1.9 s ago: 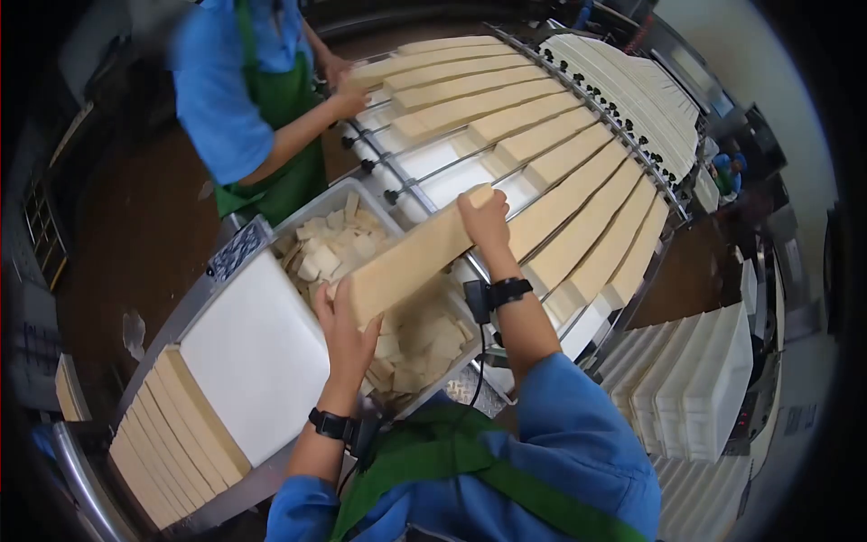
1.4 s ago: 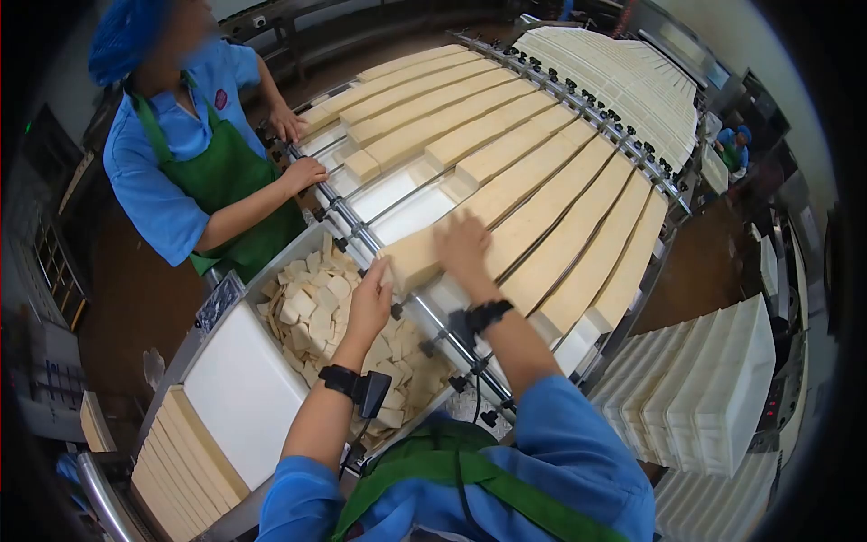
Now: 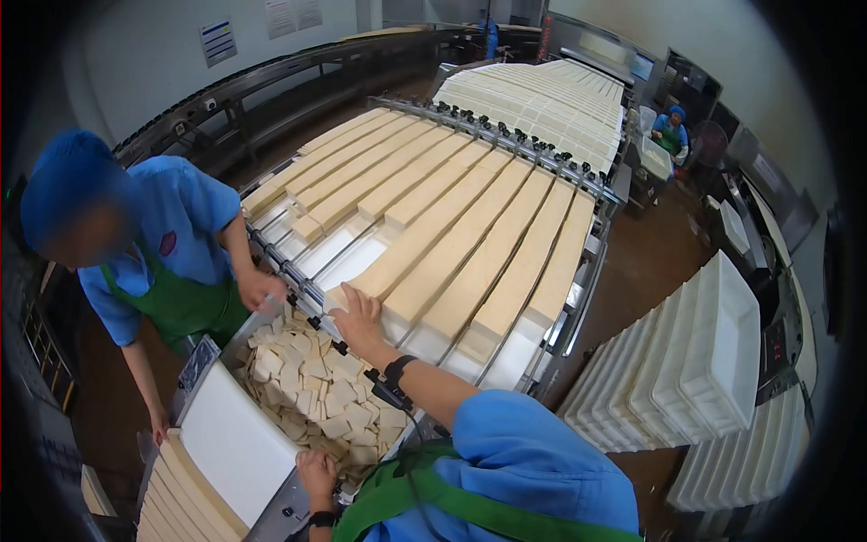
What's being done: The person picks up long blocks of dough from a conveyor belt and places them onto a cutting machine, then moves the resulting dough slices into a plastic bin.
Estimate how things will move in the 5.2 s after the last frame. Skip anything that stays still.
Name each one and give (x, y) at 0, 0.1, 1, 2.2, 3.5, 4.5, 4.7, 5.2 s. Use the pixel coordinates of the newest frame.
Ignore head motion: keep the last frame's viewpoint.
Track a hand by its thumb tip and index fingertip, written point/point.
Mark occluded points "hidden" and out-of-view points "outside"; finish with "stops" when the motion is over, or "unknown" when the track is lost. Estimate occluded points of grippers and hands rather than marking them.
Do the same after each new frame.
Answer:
long dough block: (383, 271) (383, 271) (384, 270) (399, 255) stops
long dough block: hidden hidden (198, 498) (198, 498) (200, 494) (305, 300) (320, 284) (348, 265)
left hand: (328, 457)/(328, 455) (328, 457)/(328, 454) (327, 458)/(324, 459) (246, 506)/(232, 520) (245, 521)/(228, 529) (272, 344)/(246, 320) (278, 325)/(265, 300) (305, 299)/(300, 285)
right hand: (337, 323)/(332, 314) (339, 323)/(332, 316) (336, 319)/(335, 313) (356, 313)/(348, 306) (180, 459)/(173, 434) (343, 249)/(367, 244) (365, 233)/(382, 233) (377, 229)/(393, 216)

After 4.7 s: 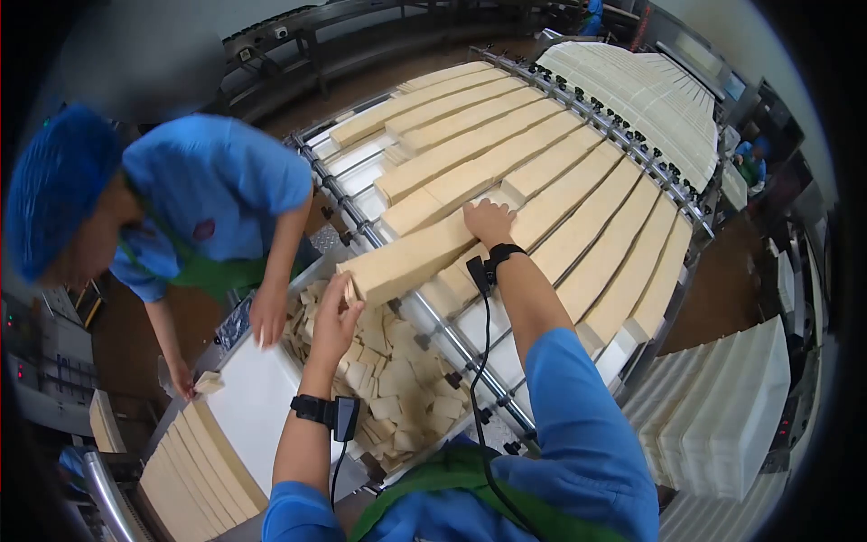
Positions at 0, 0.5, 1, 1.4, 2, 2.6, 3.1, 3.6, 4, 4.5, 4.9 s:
long dough block: (410, 257) (444, 239) (460, 226) (470, 221) (499, 225) stops
long dough block: (207, 466) (207, 466) (207, 466) (207, 466) (228, 455) (228, 453) (262, 430) (395, 413) (578, 426) (604, 382) (595, 379)
small dough slice: hidden (391, 269) (376, 285) hidden hidden hidden hidden hidden hidden hidden hidden
small dough slice: hidden hidden hidden hidden hidden hidden hidden hidden hidden (555, 434) (441, 400)
left hand: (358, 305)/(346, 274) (393, 276)/(389, 258) (370, 299)/(364, 281) (352, 393)/(349, 380) (261, 495)/(241, 503) (260, 491)/(241, 499) (275, 483)/(252, 476) (356, 459)/(324, 430) (511, 503)/(538, 473) (546, 434)/(572, 421) (435, 411)/(439, 378)
right hand: (470, 206)/(485, 209) (482, 203)/(499, 191) (396, 261)/(396, 257) (402, 259)/(405, 255) (301, 391)/(293, 377) (193, 431)/(185, 409) (243, 386)/(249, 347) (463, 358)/(516, 340) (609, 356)/(622, 346) (607, 341)/(633, 327) (582, 343)/(603, 318)

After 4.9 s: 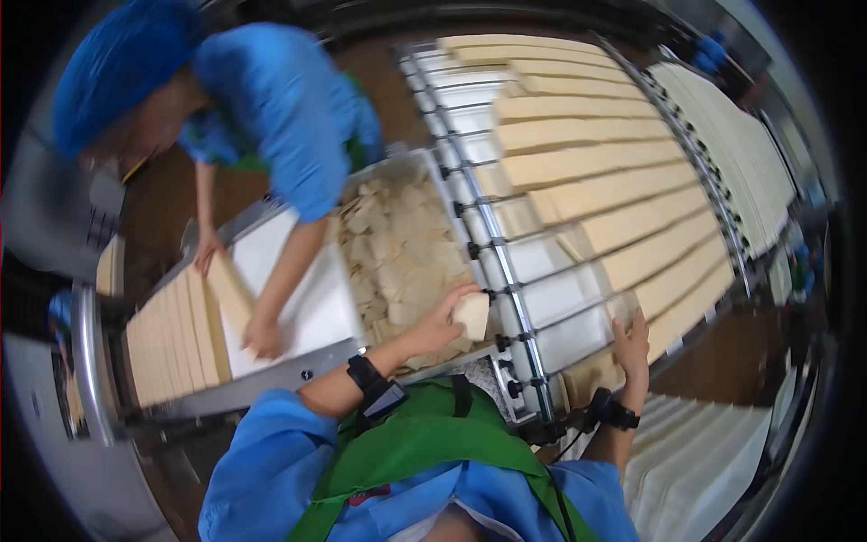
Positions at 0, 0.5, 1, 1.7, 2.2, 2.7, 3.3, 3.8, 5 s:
long dough block: (610, 363) (646, 348) stops
long dough block: (207, 325) (207, 325) (204, 315) (215, 321) (295, 293) (507, 345) (580, 345) (619, 337) (609, 340)
small dough slice: hidden hidden hidden hidden hidden hidden (510, 378) (546, 364) hidden
left hand: (461, 324)/(478, 291) (306, 335)/(306, 328) (228, 355)/(208, 365) (234, 355)/(213, 362) (285, 343)/(264, 319) (430, 384)/(450, 339) (505, 395)/(537, 363) (525, 378)/(559, 348) (389, 349)/(395, 348)
right hand: (612, 321)/(637, 309) (423, 293)/(422, 287) (271, 298)/(274, 295) (205, 283)/(207, 256) (316, 243)/(350, 219) (590, 311)/(609, 318) (627, 307)/(635, 307) (546, 376)/(563, 348) (533, 373)/(536, 367)

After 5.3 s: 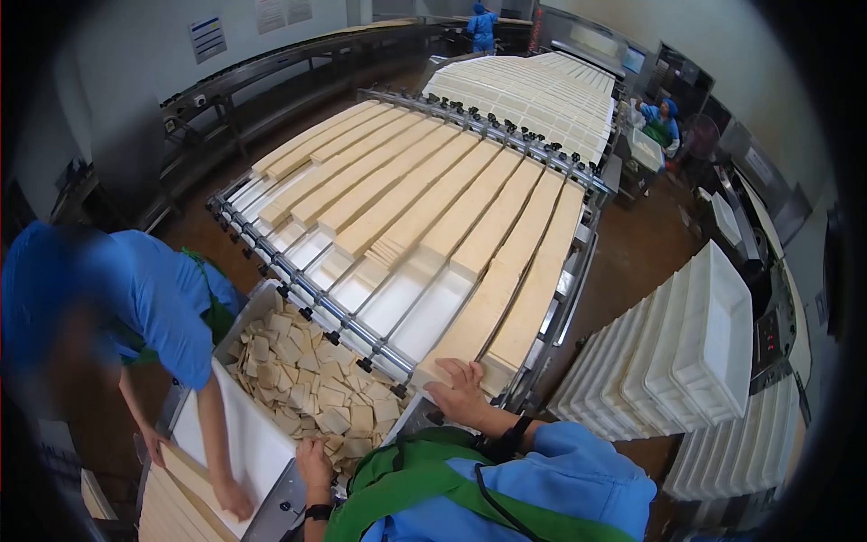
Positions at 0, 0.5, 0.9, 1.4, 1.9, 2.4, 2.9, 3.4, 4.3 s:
long dough block: (469, 329) (469, 328) (469, 327) (472, 326) (472, 325) (468, 330) (464, 334) (469, 329) (445, 329)
left hand: (321, 447)/(326, 441) (322, 448)/(326, 441) (320, 449)/(325, 443) (320, 449)/(325, 445) (320, 448)/(325, 444) (318, 448)/(323, 443) (318, 449)/(324, 444) (319, 448)/(324, 444) (251, 499)/(240, 495)

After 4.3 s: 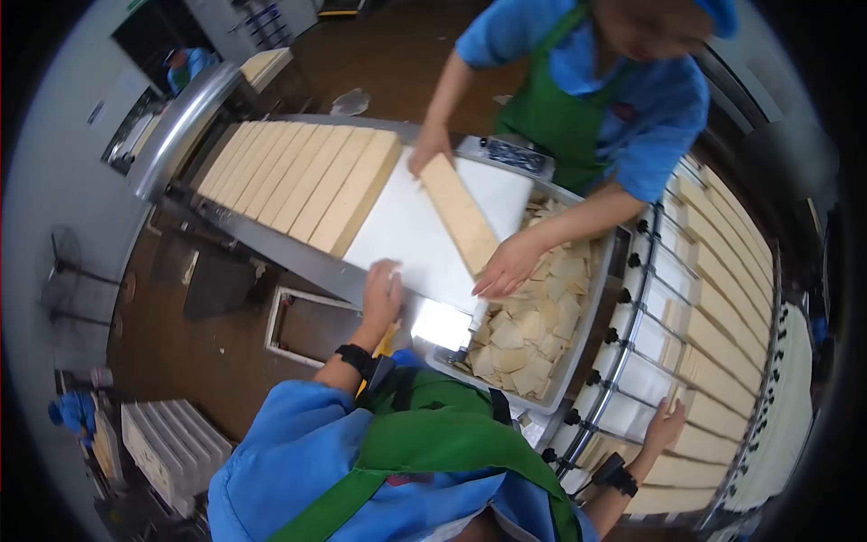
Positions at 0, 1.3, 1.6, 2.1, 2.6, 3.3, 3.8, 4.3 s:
long dough block: (359, 194) (354, 178) (415, 194) (564, 298) (633, 422) (662, 428) (666, 429) (658, 429)
long dough block: (332, 184) (332, 184) (332, 184) (332, 184) (332, 184) (332, 184) (332, 184) (381, 200)
small dough slice: hidden hidden hidden hidden (596, 406) (578, 338) hidden hidden
left hand: (399, 279)/(397, 265) (359, 254)/(331, 225) (378, 260)/(365, 223) (476, 300)/(489, 256) (586, 421)/(615, 406) (564, 344)/(591, 323) (378, 257)/(357, 238) (365, 263)/(339, 237)
right hand: (665, 399)/(676, 400) (373, 156)/(391, 143) (450, 173)/(483, 164) (604, 302)/(633, 322) (667, 423)/(671, 435) (613, 403)/(614, 396) (606, 381)/(609, 373) (435, 213)/(451, 190)

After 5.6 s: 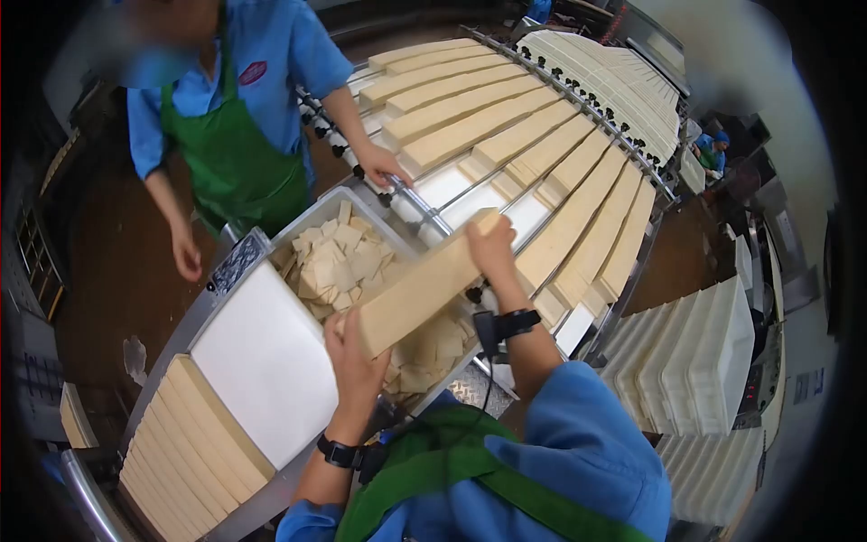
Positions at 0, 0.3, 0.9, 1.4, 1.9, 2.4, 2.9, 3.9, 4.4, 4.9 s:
long dough block: (427, 282) (494, 244) (525, 220) (539, 211) (526, 209) stops
long dough block: hidden hidden hidden (235, 432) (235, 432) (235, 432) (235, 432) (224, 415) (226, 411) (249, 378)
small dough slice: hidden (447, 278) (483, 256) (450, 273) hidden hidden hidden hidden hidden hidden
left hand: (389, 348)/(354, 309) (462, 299)/(451, 251) (484, 268)/(485, 238) (442, 292)/(440, 267) outside outside outside (272, 458)/(244, 475) (275, 450)/(246, 461) (280, 443)/(241, 436)
right hand: (469, 224)/(502, 217) (526, 199)/(536, 206) (546, 191)/(551, 190) (486, 256)/(475, 240) (424, 279)/(422, 266) (423, 271)/(422, 269) (422, 270)/(420, 268) (335, 313)/(337, 308) (199, 382)/(189, 355) (224, 339)/(233, 301)

